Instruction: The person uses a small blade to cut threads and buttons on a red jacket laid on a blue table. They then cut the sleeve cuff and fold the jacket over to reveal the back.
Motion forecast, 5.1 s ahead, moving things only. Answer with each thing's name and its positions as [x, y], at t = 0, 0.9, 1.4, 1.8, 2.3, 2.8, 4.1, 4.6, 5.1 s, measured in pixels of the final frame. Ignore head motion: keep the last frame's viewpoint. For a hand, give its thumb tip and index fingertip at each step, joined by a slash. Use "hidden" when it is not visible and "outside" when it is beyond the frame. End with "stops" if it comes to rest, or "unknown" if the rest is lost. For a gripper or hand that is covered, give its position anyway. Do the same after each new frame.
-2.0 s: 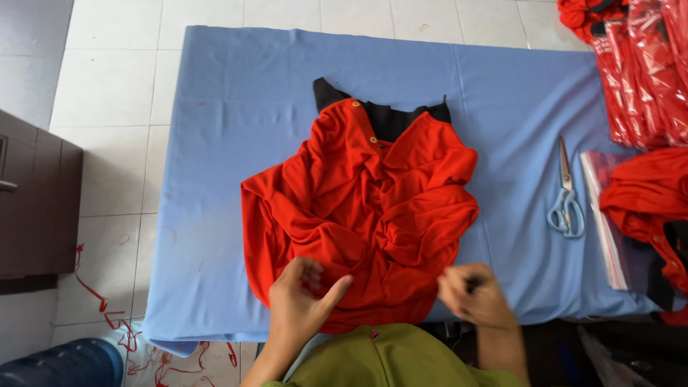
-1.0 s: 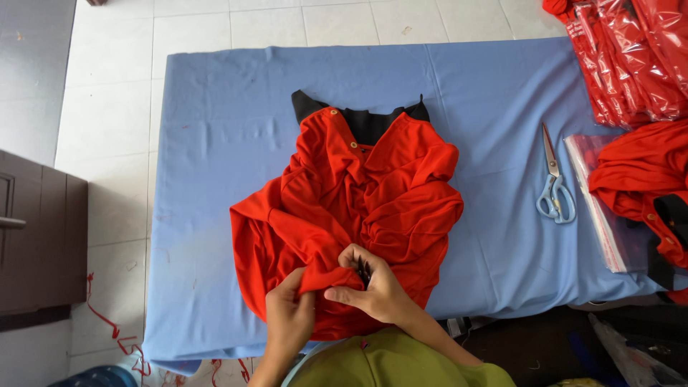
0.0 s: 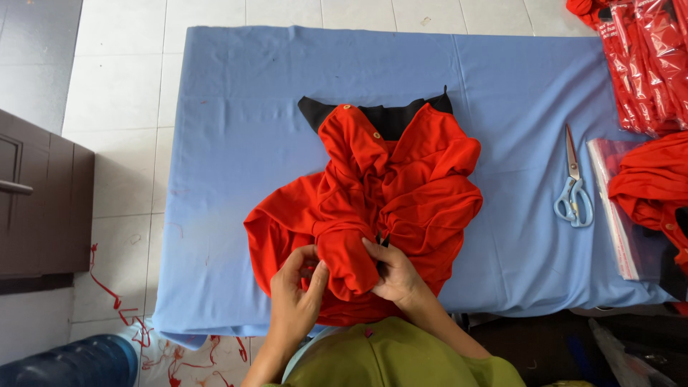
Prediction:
small black thread snips with blue end: [382, 247] [371, 263] [379, 262] [387, 239] [383, 241] [368, 274] [385, 257] [388, 255] [446, 237]
left hand: [321, 261]/[323, 258] [288, 250]/[315, 254] [285, 240]/[305, 247] [336, 265]/[303, 248] [309, 259]/[317, 269] [299, 257]/[319, 258] [307, 252]/[319, 260] [322, 262]/[323, 260] [144, 261]/[160, 261]
right hand: [366, 241]/[360, 251] [344, 271]/[347, 260] [363, 266]/[352, 261] [373, 229]/[375, 246] [365, 232]/[366, 256] [332, 281]/[343, 278] [375, 247]/[348, 243] [377, 242]/[365, 255] [407, 235]/[412, 225]

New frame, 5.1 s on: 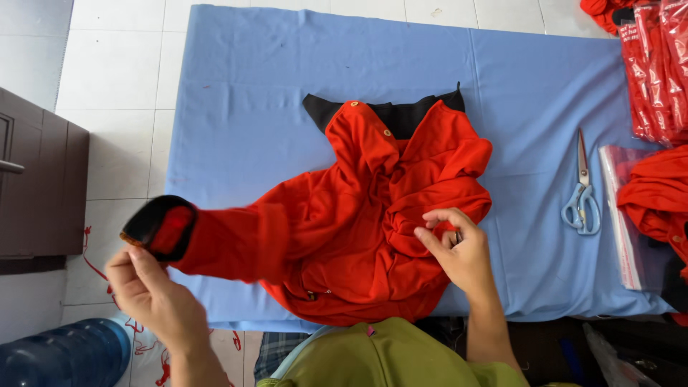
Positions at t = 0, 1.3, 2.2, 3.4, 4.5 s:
red jacket with black collar and cuffs: [371, 212] [379, 213] [383, 210] [379, 209] [384, 207]
small black thread snips with blue end: [457, 238] [506, 256] [469, 262] [468, 244] [468, 267]
right hand: [416, 234]/[421, 223] [473, 245]/[482, 247] [447, 262]/[452, 266] [457, 224]/[445, 249] [436, 250]/[446, 256]

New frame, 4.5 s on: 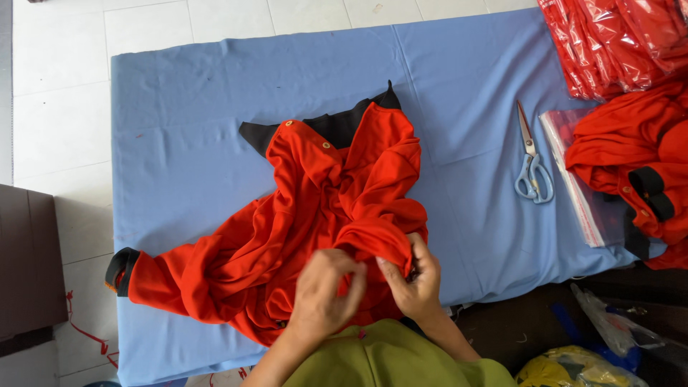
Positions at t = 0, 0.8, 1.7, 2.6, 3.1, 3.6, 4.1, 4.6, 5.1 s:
small black thread snips with blue end: [413, 269] [399, 257] [415, 257] [457, 224] [423, 256] [396, 255] [382, 257] [378, 267] [373, 273]
left hand: [355, 257]/[350, 259] [363, 281]/[353, 287] [351, 278]/[356, 259] [298, 272]/[293, 275] [295, 288]/[298, 291] [314, 303]/[316, 308] [310, 275]/[322, 275] [311, 270]/[323, 271] [339, 281]/[318, 251]
right hand: [380, 258]/[391, 261] [373, 251]/[375, 258] [385, 246]/[382, 241] [446, 214]/[444, 216] [392, 242]/[392, 236] [381, 248]/[353, 264] [356, 268]/[351, 247] [350, 278]/[345, 273] [341, 270]/[345, 267]

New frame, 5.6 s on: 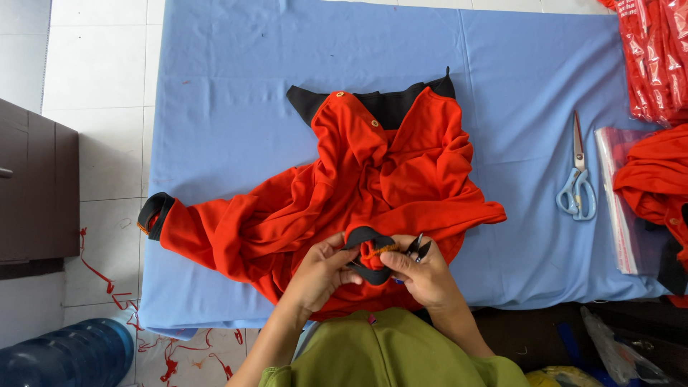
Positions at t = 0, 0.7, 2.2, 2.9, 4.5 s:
small black thread snips with blue end: [416, 252] [414, 246] [418, 245] [392, 264] hidden
left hand: [360, 251]/[363, 233] [372, 266]/[363, 259] [266, 254]/[271, 250] [320, 286]/[309, 255] [46, 270]/[44, 261]
right hand: [377, 252]/[377, 261] [384, 246]/[374, 229] [391, 247]/[391, 235] [360, 259]/[355, 254] unknown

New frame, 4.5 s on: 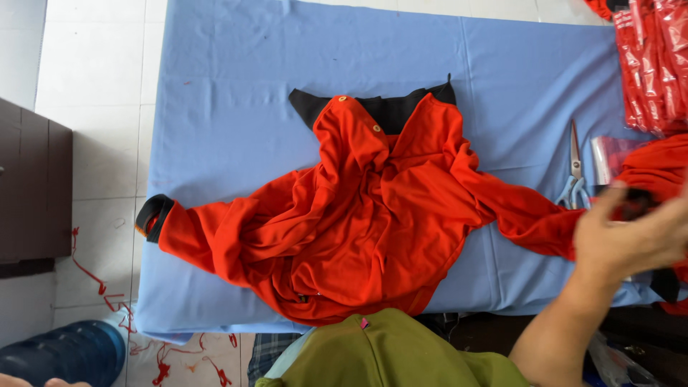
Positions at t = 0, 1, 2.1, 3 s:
red jacket with black collar and cuffs: hidden [408, 127] [390, 98] [389, 149]
small black thread snips with blue end: hidden [647, 51] hidden [483, 219]
left hand: [39, 274]/[37, 264] [206, 38]/[179, 1] [341, 167]/[321, 133] [278, 237]/[251, 211]

